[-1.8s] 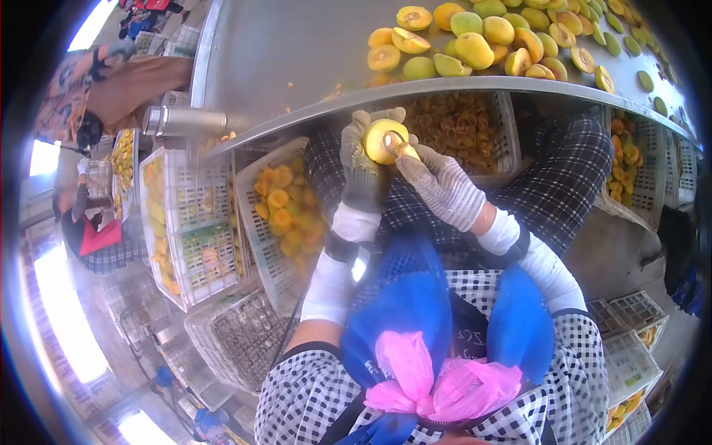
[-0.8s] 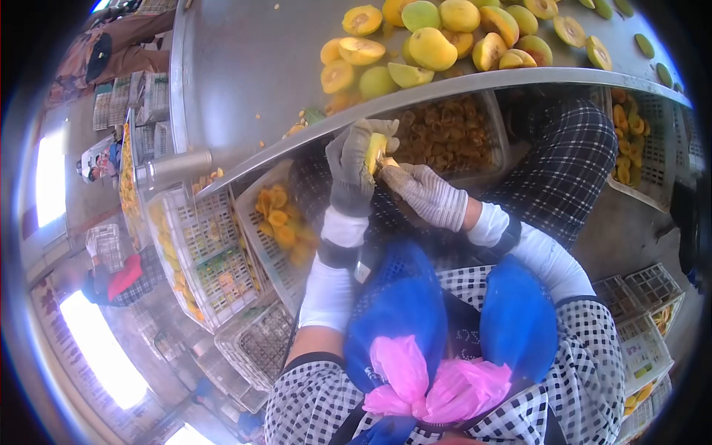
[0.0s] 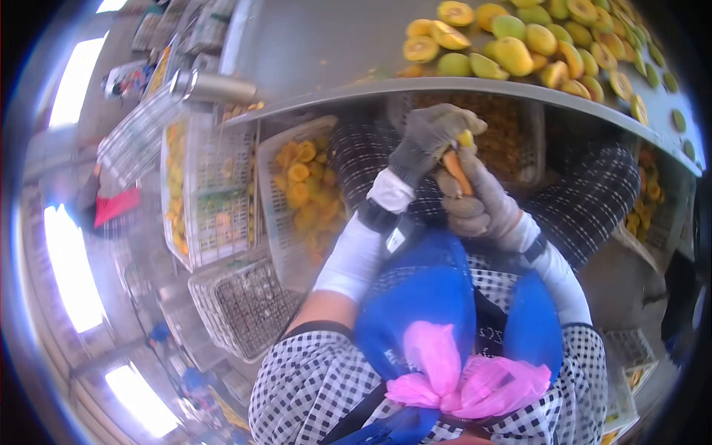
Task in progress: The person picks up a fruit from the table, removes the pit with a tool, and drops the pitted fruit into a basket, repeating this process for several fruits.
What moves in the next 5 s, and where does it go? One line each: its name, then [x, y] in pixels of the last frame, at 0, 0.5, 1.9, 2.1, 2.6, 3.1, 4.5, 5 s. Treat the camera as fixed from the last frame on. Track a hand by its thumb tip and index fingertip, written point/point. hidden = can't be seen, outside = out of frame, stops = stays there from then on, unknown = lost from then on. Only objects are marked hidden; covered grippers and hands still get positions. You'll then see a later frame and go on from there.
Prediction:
wooden-handled pitting tool: [454, 166] [460, 145] [460, 138] [460, 154] [477, 131] [489, 118] [455, 152] [449, 155]
yellow peach half: [455, 13] [455, 13] [400, 143] [393, 137] [429, 133] [455, 135] [440, 139] [443, 141]
left hand: [463, 116]/[473, 121] [296, 137]/[293, 123] [364, 115]/[417, 111] [349, 110]/[412, 107] [393, 93]/[443, 106] [441, 108]/[465, 109] [397, 92]/[452, 119] [413, 89]/[458, 123]
right hand: [465, 148]/[462, 190] [473, 131]/[459, 164] [440, 147]/[439, 143] [457, 153]/[449, 171] [460, 142]/[458, 137] [462, 128]/[466, 115] [451, 158]/[446, 161] [445, 161]/[437, 167]

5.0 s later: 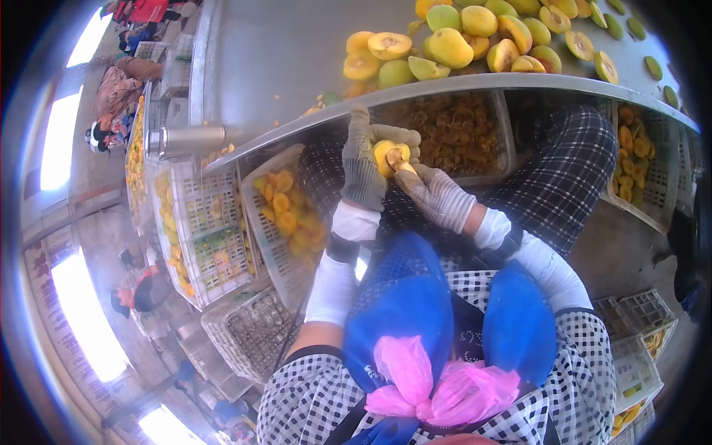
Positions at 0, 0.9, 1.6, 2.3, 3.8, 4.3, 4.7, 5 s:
wooden-handled pitting tool: [404, 167] [374, 190] [403, 155] [410, 157] [399, 133] [407, 145] [407, 161] [399, 164]
yellow peach half: [388, 157] [364, 147] [241, 198] hidden hidden hidden hidden hidden
orange-yellow peach half: [359, 43] [359, 43] [359, 43] hidden [372, 158] [354, 161] [337, 163] [372, 161]
left hand: [348, 114]/[401, 135] [359, 137]/[378, 141] [243, 199]/[237, 194] [380, 54]/[370, 38] [357, 127]/[384, 122] [380, 134]/[401, 131] [300, 143]/[333, 127] [344, 136]/[380, 128]
right hand: [398, 175]/[396, 180] [374, 168]/[379, 206] [412, 135]/[403, 171] [415, 138]/[412, 173] [381, 153]/[383, 135] [388, 157]/[391, 145] [424, 186]/[402, 172] [396, 180]/[399, 173]

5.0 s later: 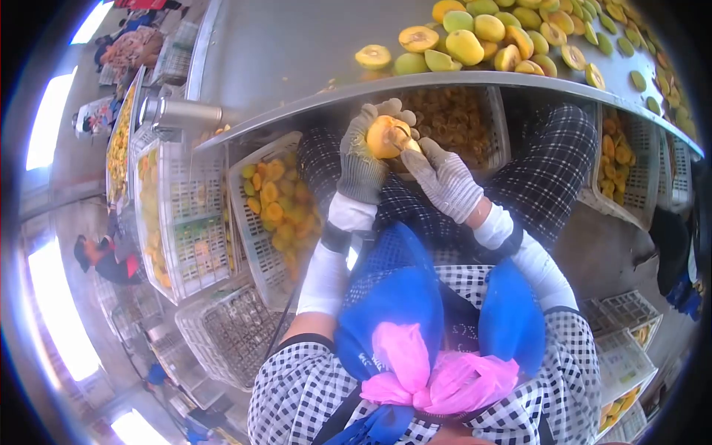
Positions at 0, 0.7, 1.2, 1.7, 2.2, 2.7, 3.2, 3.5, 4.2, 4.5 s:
wooden-handled pitting tool: [409, 144] [426, 133] [422, 164] [424, 140] [427, 128] [399, 135] [413, 135] [416, 143] [431, 138] [426, 152]
orange-yellow peach half: [386, 137] [420, 115] [421, 135] hidden hidden hidden hidden hidden hidden hidden
yellow peach half: [373, 56] [373, 56] [373, 56] [373, 56] [376, 45] [367, 115] [406, 118] [404, 133] [429, 114] [424, 133]
left hand: [363, 109]/[396, 108] [396, 76]/[426, 99] [416, 101]/[423, 109] [269, 148]/[266, 141] [390, 41]/[384, 46] [303, 91]/[375, 83] [363, 93]/[402, 91] [368, 81]/[423, 114] [424, 88]/[435, 114] [436, 100]/[435, 134]
right hand: [408, 157]/[407, 153] [424, 135]/[411, 146] [427, 145]/[423, 179] [439, 121]/[429, 157] [427, 132]/[424, 154] [396, 149]/[399, 152] [407, 138]/[400, 147] [412, 145]/[402, 154] [433, 168]/[424, 141] [422, 153]/[411, 167]

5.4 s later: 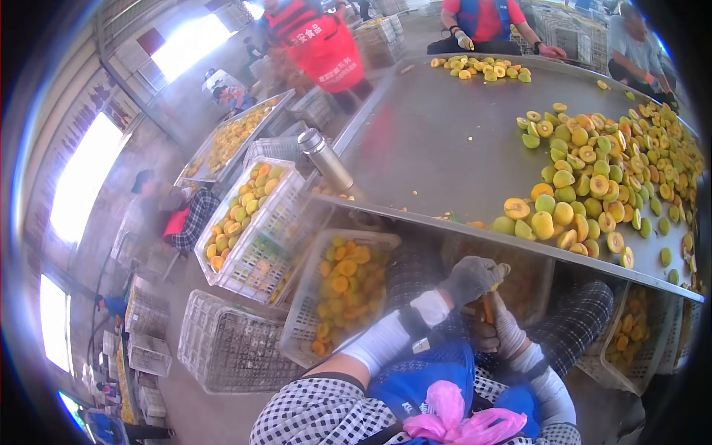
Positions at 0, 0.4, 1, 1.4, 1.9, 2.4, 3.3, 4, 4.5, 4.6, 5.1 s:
wooden-handled pitting tool: [486, 304] [495, 293] [495, 304] [497, 298] [503, 224] [504, 223] [487, 280] [504, 293] [520, 295] [520, 300] [505, 307]
yellow peach half: [496, 280] [497, 267] [502, 273] [506, 277] hidden hidden [493, 271] [496, 288] [516, 292] [519, 296] [509, 297]
left hand: [503, 268]/[496, 279] [511, 266]/[513, 264] [516, 278]/[511, 277] [514, 267]/[514, 270] [507, 201]/[508, 204] [505, 211]/[507, 206] [496, 251]/[499, 253] [501, 275]/[499, 280] [523, 279]/[518, 286] [525, 284]/[521, 289] [514, 285]/[511, 288]
right hand: [496, 289]/[483, 317] [510, 278]/[492, 306] [505, 282]/[490, 312] [509, 280]/[494, 308] [495, 233]/[491, 231] [506, 227]/[499, 233] [485, 274]/[477, 304] [504, 282]/[493, 309] [524, 286]/[507, 312] [523, 289]/[508, 316] [507, 298]/[498, 321]

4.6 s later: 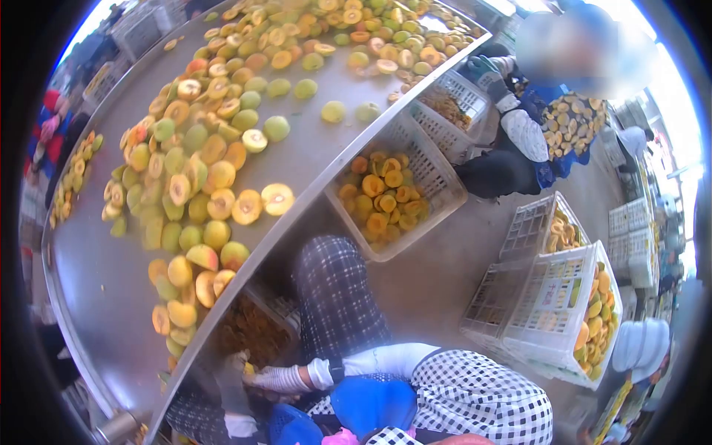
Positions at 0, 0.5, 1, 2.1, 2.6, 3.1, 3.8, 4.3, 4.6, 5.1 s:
wooden-handled pitting tool: [251, 377] [249, 415] [240, 442] [230, 389] [229, 382] [236, 378] [225, 418] [229, 426] [234, 416] [224, 387]
yellow peach half: [249, 368] [242, 398] [228, 424] hidden hidden hidden hidden hidden hidden hidden
orange-yellow peach half: [161, 319] [161, 319] [161, 319] [161, 319] [148, 360] [139, 403] [197, 420] [204, 403] [208, 394] [206, 393]
left hand: [238, 357]/[244, 358] [232, 387]/[234, 387] [212, 421]/[221, 414] [150, 417]/[141, 411] [173, 318]/[161, 307] [129, 398]/[130, 380] [176, 420]/[182, 402] [183, 393]/[187, 390] [184, 386]/[189, 377] [188, 382]/[196, 381]
right hand: [240, 373]/[264, 393] [240, 411]/[262, 425] [229, 435]/outside [219, 384]/[239, 396] [226, 388]/[242, 394] [235, 387]/[244, 384] [216, 412]/[236, 426] [217, 421]/[243, 431] [222, 413]/[245, 421] [224, 397]/[233, 390]

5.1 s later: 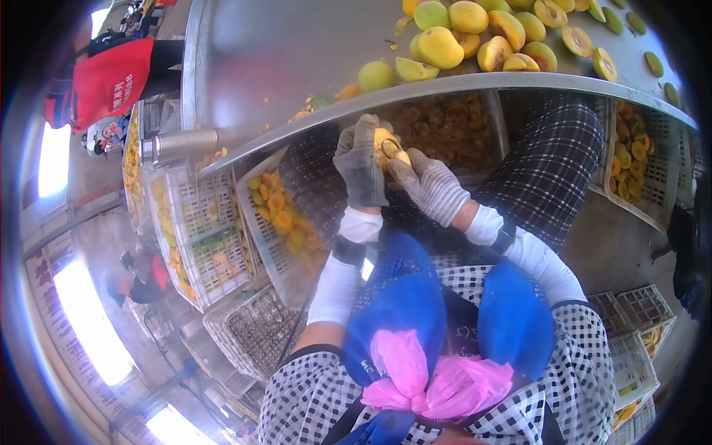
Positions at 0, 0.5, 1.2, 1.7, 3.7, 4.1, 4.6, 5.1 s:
wooden-handled pitting tool: [399, 156] [392, 166] [374, 194] [389, 157] [425, 144] [406, 154] [433, 164] [440, 159]
orange-yellow peach half: [383, 145] [393, 149] [365, 167] hidden hidden hidden hidden hidden
green peach half: [376, 77] [376, 77] [376, 77] [376, 77] [376, 77] [376, 77] [354, 91] [329, 108]
left hand: [367, 118]/[376, 125] [383, 125]/[388, 128] [348, 138]/[372, 138] [263, 188]/[260, 182] [255, 183]/[251, 185] [320, 97]/[324, 74] [374, 69]/[379, 52] [314, 100]/[331, 81]
right hand: [392, 166]/[401, 167] [390, 166]/[391, 190] [377, 172]/[379, 213] [395, 138]/[392, 173] [413, 152]/[420, 152] [412, 149]/[406, 175] [424, 164]/[418, 187] [413, 200]/[408, 192]

